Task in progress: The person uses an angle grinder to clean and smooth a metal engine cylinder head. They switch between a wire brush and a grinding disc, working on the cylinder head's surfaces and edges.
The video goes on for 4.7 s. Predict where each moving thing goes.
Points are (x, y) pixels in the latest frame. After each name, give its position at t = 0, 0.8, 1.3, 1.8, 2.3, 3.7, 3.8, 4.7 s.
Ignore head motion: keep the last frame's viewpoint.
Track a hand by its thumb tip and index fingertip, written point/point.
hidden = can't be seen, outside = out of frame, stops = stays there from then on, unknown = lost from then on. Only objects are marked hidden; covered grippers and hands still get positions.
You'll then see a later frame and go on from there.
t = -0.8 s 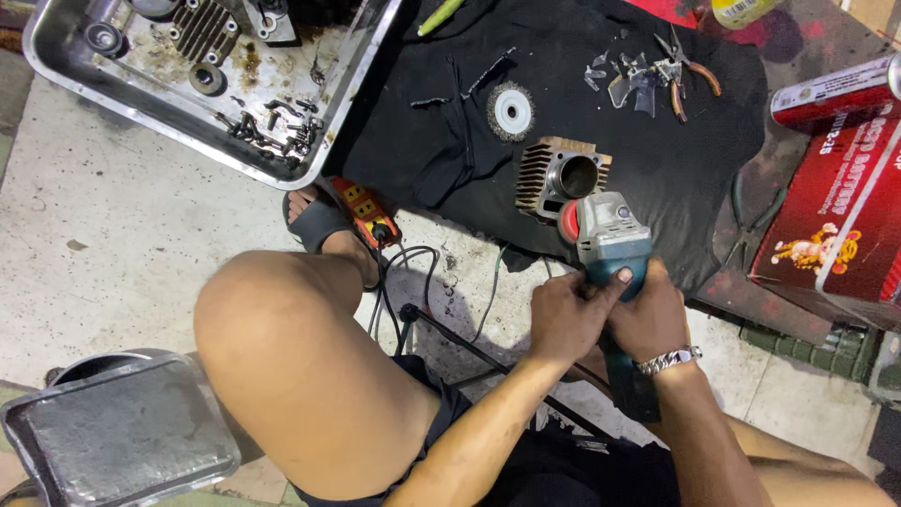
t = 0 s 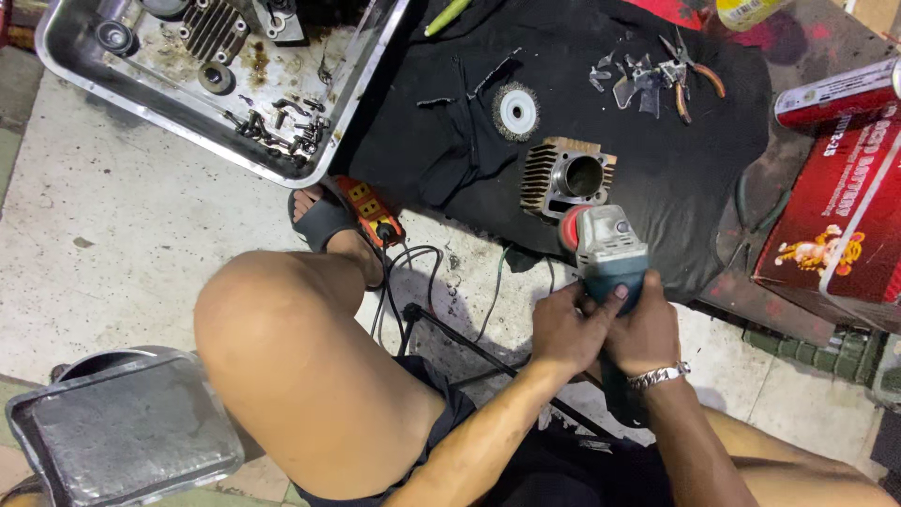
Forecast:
blue angle grinder: (618, 290) (626, 294) (627, 294) (630, 289) (629, 287) (654, 303) (645, 299) (648, 211)
left hand: (628, 294)/(603, 303) (639, 302)/(611, 308) (638, 299)/(614, 308) (640, 294)/(617, 298) (638, 292)/(609, 303) (625, 398)/(628, 319) (621, 395)/(627, 320) (599, 266)/(589, 231)
right hand: (592, 298)/(638, 287) (601, 301)/(646, 290) (601, 300)/(648, 288) (599, 296)/(649, 289) (599, 294)/(647, 287) (658, 277)/(637, 269) (649, 277)/(624, 270) (606, 263)/(626, 251)

